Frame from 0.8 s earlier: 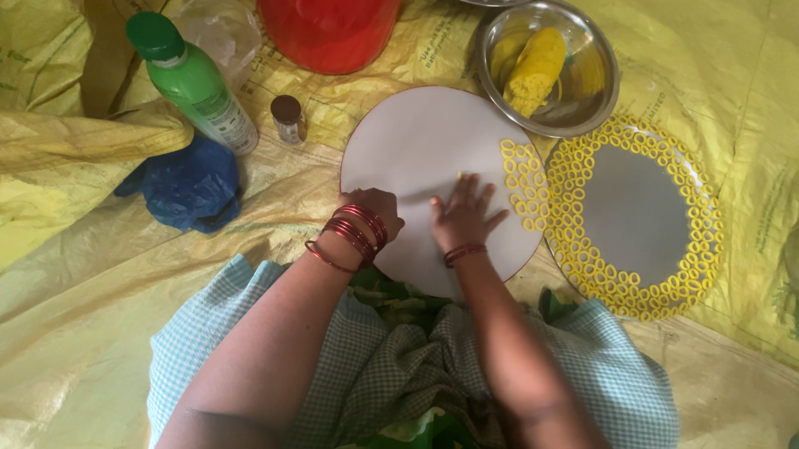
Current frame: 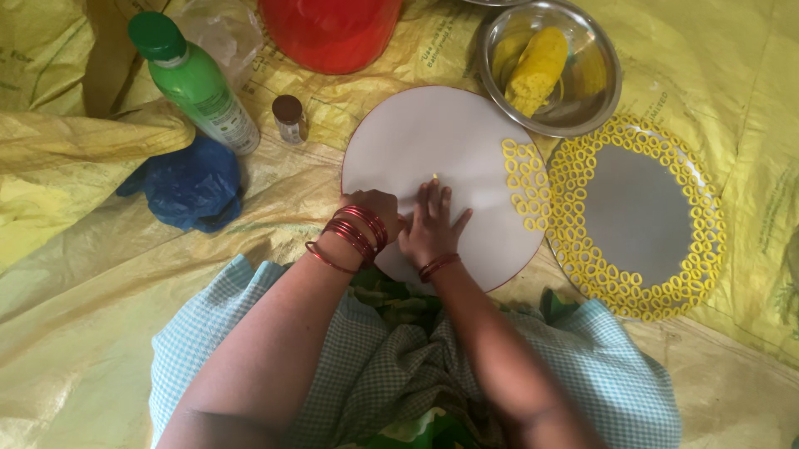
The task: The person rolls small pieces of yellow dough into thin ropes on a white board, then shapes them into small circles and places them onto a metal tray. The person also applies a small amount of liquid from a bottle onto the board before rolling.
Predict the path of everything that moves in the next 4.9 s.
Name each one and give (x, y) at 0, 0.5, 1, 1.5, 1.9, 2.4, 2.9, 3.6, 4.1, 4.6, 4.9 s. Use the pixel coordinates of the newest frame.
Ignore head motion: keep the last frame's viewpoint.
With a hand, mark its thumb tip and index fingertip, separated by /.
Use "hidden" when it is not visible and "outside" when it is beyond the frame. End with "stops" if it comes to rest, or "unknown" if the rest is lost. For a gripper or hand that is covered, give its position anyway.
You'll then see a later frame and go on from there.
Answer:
thin yellow dough rope: (434, 178) (433, 177) (454, 178) (462, 180) (439, 176) (428, 177) (416, 180) (407, 192) (410, 194) (407, 203) (420, 196)
left hand: (405, 223)/(384, 217) (403, 224)/(386, 218) (404, 225)/(386, 219) (404, 226)/(386, 220) (406, 223)/(387, 218) (408, 224)/(388, 219) (403, 219)/(390, 215) (379, 213)/(374, 212) (382, 214)/(376, 215) (381, 214)/(378, 217) (411, 198)/(411, 193)
right hand: (404, 224)/(430, 184) (399, 230)/(426, 187) (420, 212)/(459, 183) (438, 199)/(480, 179) (410, 218)/(439, 184) (403, 225)/(423, 186) (378, 236)/(394, 197) (418, 204)/(425, 203) (414, 209)/(421, 208) (423, 197)/(419, 193) (431, 193)/(421, 191)

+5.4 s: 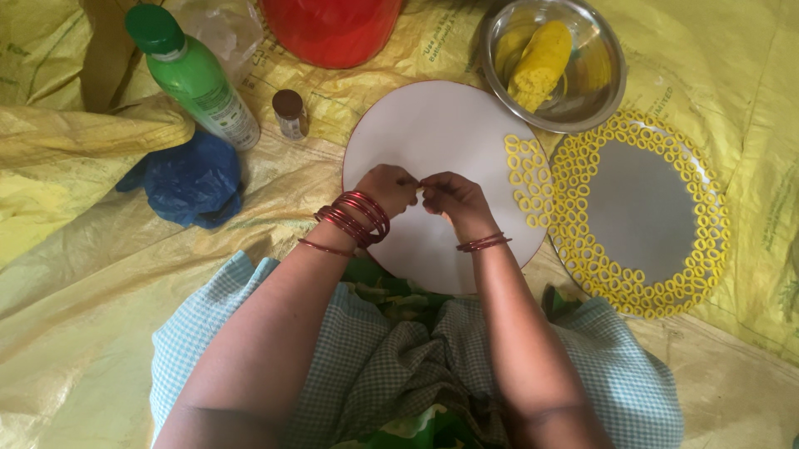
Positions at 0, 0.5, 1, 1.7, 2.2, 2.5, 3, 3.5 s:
thin yellow dough rope: (421, 188) (419, 176) (419, 180) (428, 170) (427, 176) (431, 174) (430, 182) (453, 171)
left hand: (414, 185)/(415, 192) (408, 166)/(409, 155) (412, 155)/(416, 143) (411, 157)/(414, 152) (419, 166)/(424, 163) (422, 171)/(425, 171) (423, 184)/(425, 187) (421, 176)/(424, 181)
right hand: (430, 194)/(425, 184) (429, 191)/(427, 182) (424, 192)/(422, 184) (443, 178)/(443, 169) (431, 182)/(431, 173) (432, 180)/(432, 169) (432, 186)/(429, 176) (453, 176)/(448, 165)

